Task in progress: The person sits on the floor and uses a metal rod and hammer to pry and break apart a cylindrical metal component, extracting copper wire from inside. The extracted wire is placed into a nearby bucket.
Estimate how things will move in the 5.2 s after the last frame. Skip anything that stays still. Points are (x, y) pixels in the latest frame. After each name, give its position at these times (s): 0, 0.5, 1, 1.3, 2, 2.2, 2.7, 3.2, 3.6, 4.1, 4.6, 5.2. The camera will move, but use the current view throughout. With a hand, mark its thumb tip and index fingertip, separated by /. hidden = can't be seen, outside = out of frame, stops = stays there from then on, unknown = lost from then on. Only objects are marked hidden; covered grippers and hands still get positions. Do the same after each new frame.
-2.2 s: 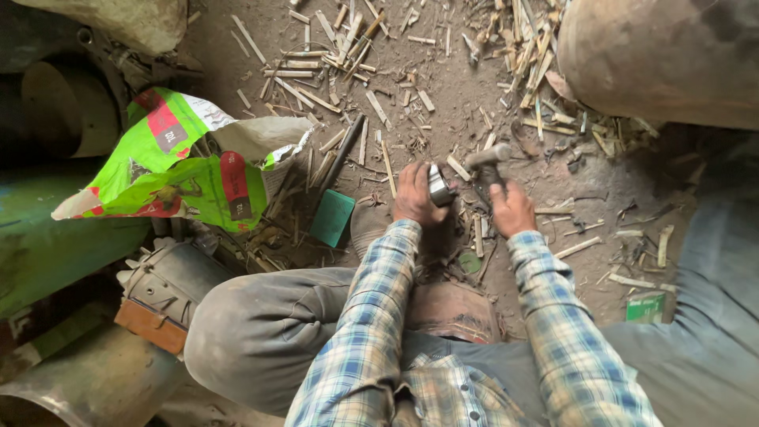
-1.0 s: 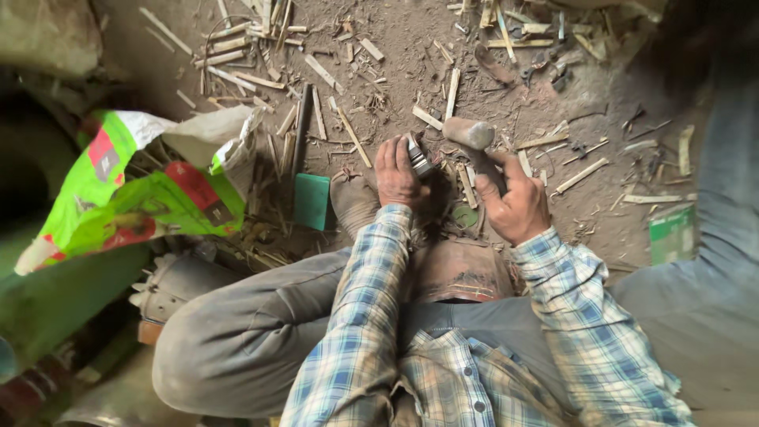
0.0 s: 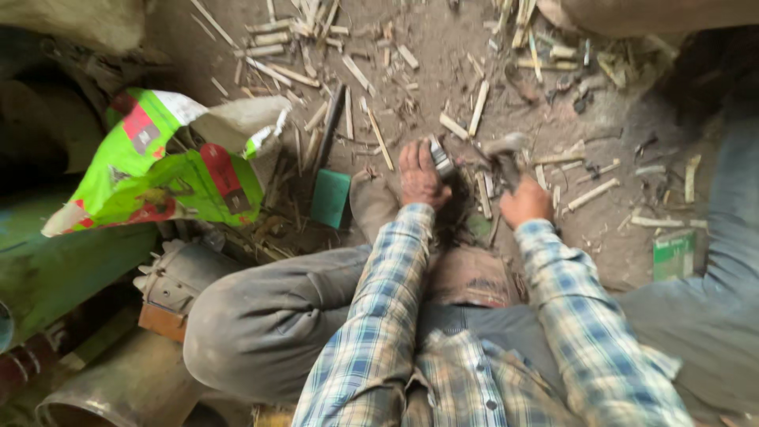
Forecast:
cylindrical metal motor stator: (439, 157) (440, 158) (437, 154) (436, 161) (439, 159) (439, 160) (436, 166) (440, 151) (543, 362) (536, 374) (544, 363) (528, 345)
hammer: (508, 163) (490, 172) (477, 171) (533, 171) (540, 185) (486, 166) (476, 174) (543, 184) (550, 193) (559, 204) stops
left hand: (450, 186)/(425, 138) (446, 187)/(429, 137) (448, 184)/(425, 136) (451, 186)/(423, 139) (454, 182)/(423, 140) (449, 181)/(421, 138) (444, 189)/(423, 143) (459, 175)/(417, 128) outside/(539, 319) (527, 397)/(539, 368) (519, 386)/(542, 343) (518, 380)/(538, 324)
right hand: (507, 189)/(516, 182) (497, 198)/(508, 187) (493, 202)/(493, 188) (519, 179)/(521, 151) (509, 180)/(516, 175) (482, 192)/(486, 188) (481, 199)/(485, 191) (537, 184)/(579, 153) (627, 388)/(572, 283) (605, 354)/(559, 277) (615, 317)/(510, 277) (569, 282)/(522, 269)

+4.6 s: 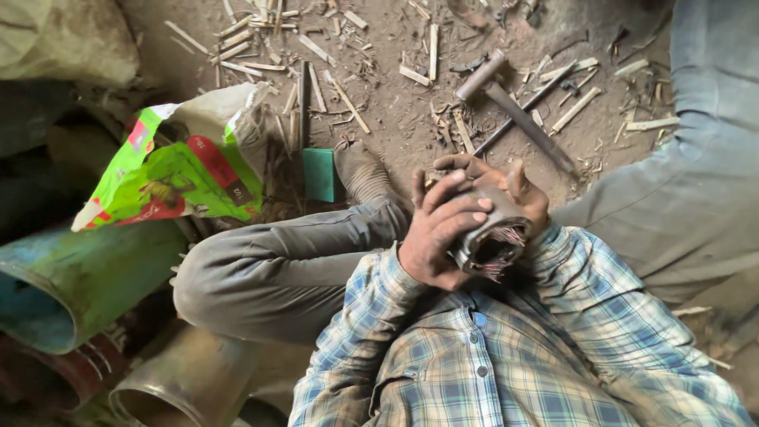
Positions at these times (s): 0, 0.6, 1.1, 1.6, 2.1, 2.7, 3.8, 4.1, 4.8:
cylindrical metal motor stator: (490, 234) (478, 226) (476, 223) (440, 182) (478, 169) (487, 152) (499, 145) (497, 148) (479, 108)
left hand: (484, 271)/(481, 214) (479, 263)/(469, 196) (483, 252)/(467, 186) (411, 166)/(443, 153) (439, 161)/(472, 164) (463, 173)/(458, 171) (446, 176)/(443, 169) (471, 181)/(468, 173) (510, 247)/(500, 248)
right hand: (526, 160)/(441, 166) (500, 157)/(463, 164) (497, 151)/(457, 158) (466, 200)/(465, 139) (491, 152)/(479, 125) (498, 148)/(509, 113) (511, 143)/(525, 103) (516, 146)/(523, 107) (478, 80)/(485, 73)

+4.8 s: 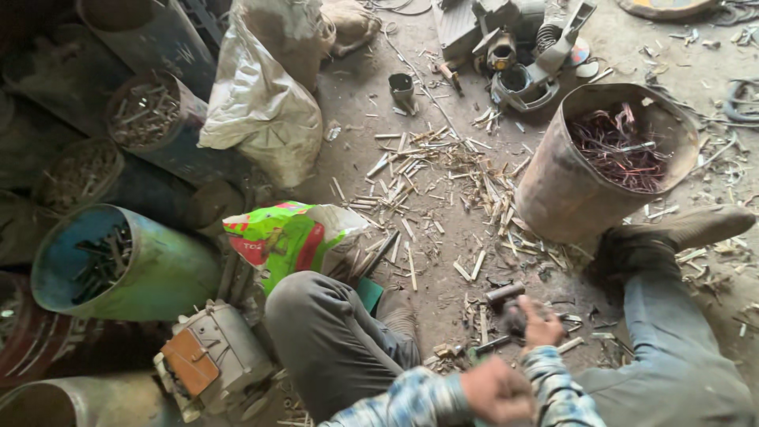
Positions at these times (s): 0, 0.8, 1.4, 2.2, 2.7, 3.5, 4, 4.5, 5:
cylindrical metal motor stator: (517, 318) (515, 316) (536, 297) (513, 318) (513, 321) (496, 310) (484, 312) (479, 305) (490, 289)
thin metal rod: (493, 344) (493, 344) (493, 344) (493, 344) (493, 344) (493, 344) (540, 326) (504, 347) (534, 362)
left hand: (525, 407)/(515, 408) (608, 151)/(603, 157) (511, 275)/(509, 268) (498, 297)/(505, 307) (498, 297)/(505, 316) (495, 309)/(488, 299) (481, 313)/(470, 295) (477, 305)/(471, 286) (485, 302)/(486, 268)
right hand: (523, 299)/(528, 299) (519, 297)/(520, 294) (563, 290)/(555, 284) (528, 298)/(524, 294) (528, 297)/(518, 295) (520, 300)/(505, 296) (523, 338)/(538, 338) (500, 320)/(507, 325) (570, 324)/(565, 312)

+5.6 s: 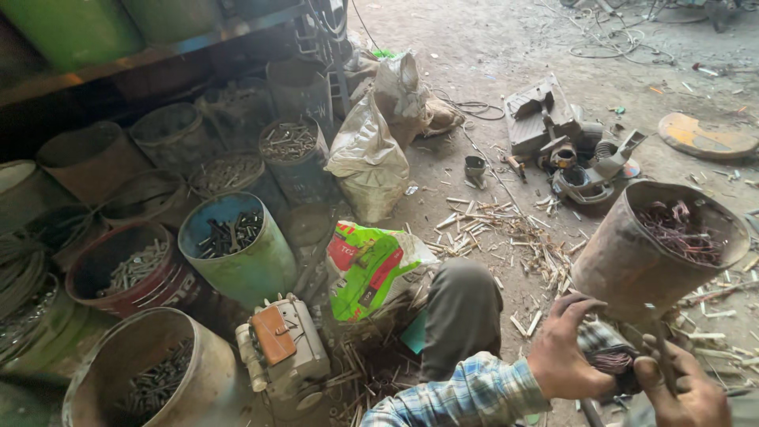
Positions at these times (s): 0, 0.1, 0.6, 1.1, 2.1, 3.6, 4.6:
cylindrical metal motor stator: (606, 357) (611, 346) (649, 402) (619, 359) stops
thin metal rod: (664, 359) (659, 342) (684, 351) (711, 361) (679, 411) (686, 402) (649, 399)
left hand: (612, 380)/(592, 315) (614, 374)/(598, 309) (611, 424)/(649, 348) (608, 386)/(623, 328) (610, 385)/(633, 332) (608, 387)/(639, 332) (609, 390)/(632, 331)
right hand: (643, 364)/(655, 347) (635, 362)/(636, 341) (690, 420)/(659, 390) (714, 410)/(705, 404) outside outside (655, 423)/outside

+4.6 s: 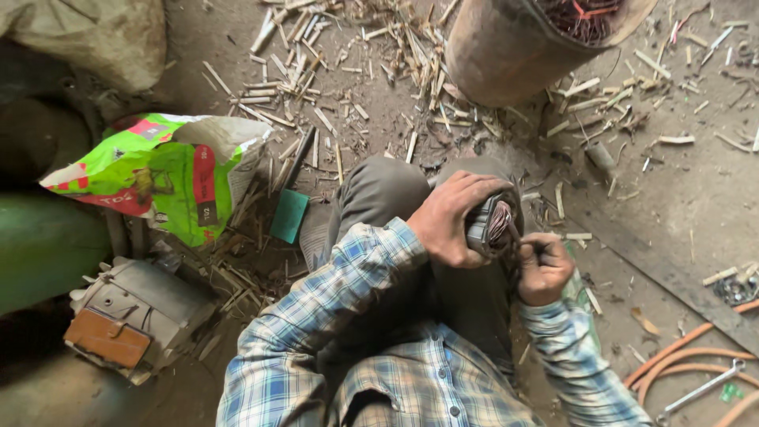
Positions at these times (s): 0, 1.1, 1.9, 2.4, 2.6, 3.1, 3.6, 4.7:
cylindrical metal motor stator: (492, 223) (491, 231) (489, 241) (492, 198) (523, 234) (517, 263) (511, 253) (478, 232)
thin metal rod: (519, 241) (520, 234) (534, 256) (501, 283) (631, 300) (572, 274) (568, 246) (538, 261)
left hand: (481, 258)/(505, 182) (487, 263)/(505, 191) (474, 264)/(514, 203) (528, 228)/(539, 213) (513, 239)/(549, 203) (498, 296)/(551, 192) (496, 290)/(533, 190) (456, 236)/(490, 160)
right hand: (523, 245)/(527, 241) (524, 240)/(518, 222) (530, 258)/(558, 268) (533, 302)/(548, 315) (646, 326)/(665, 330) (535, 268)/(544, 249) (541, 223)/(546, 227) (547, 262)/(545, 250)

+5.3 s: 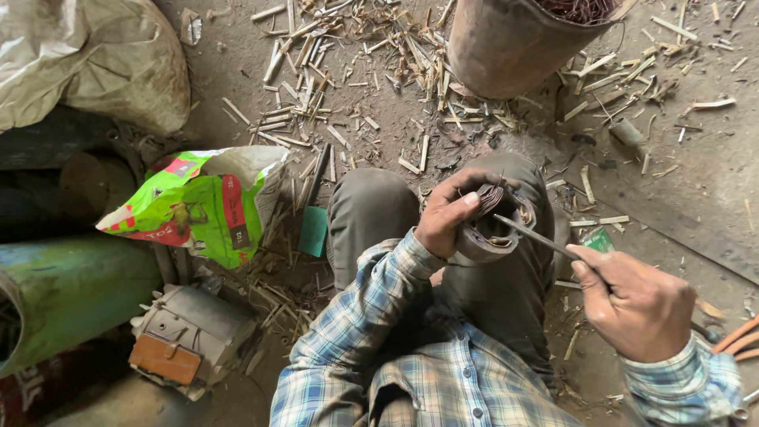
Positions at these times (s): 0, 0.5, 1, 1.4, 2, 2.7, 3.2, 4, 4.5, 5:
cylindrical metal motor stator: (492, 222) (496, 229) (496, 232) (498, 233) (520, 231) (502, 213) (494, 219) (503, 225) (495, 219) (490, 228)
thin metal rod: (546, 242) (539, 250) (539, 252) (531, 253) (537, 246) (516, 226) (516, 216) (518, 224) (513, 229) (514, 259)
left hand: (470, 198)/(494, 180) (482, 210)/(504, 190) (481, 215)/(505, 195) (491, 220)/(510, 199) (519, 278)/(521, 184) (513, 248)/(502, 173) (507, 259)/(499, 179) (516, 258)/(498, 184) (507, 254)/(492, 175) (485, 271)/(494, 189)
right hand: (579, 260)/(577, 243) (566, 265)/(563, 248) (568, 270)/(564, 255) (545, 263)/(546, 260) (543, 255)/(538, 255) (525, 234)/(529, 232) (534, 228)/(539, 226) (527, 235)/(533, 234) (520, 231)/(522, 229) (550, 310)/(529, 271)

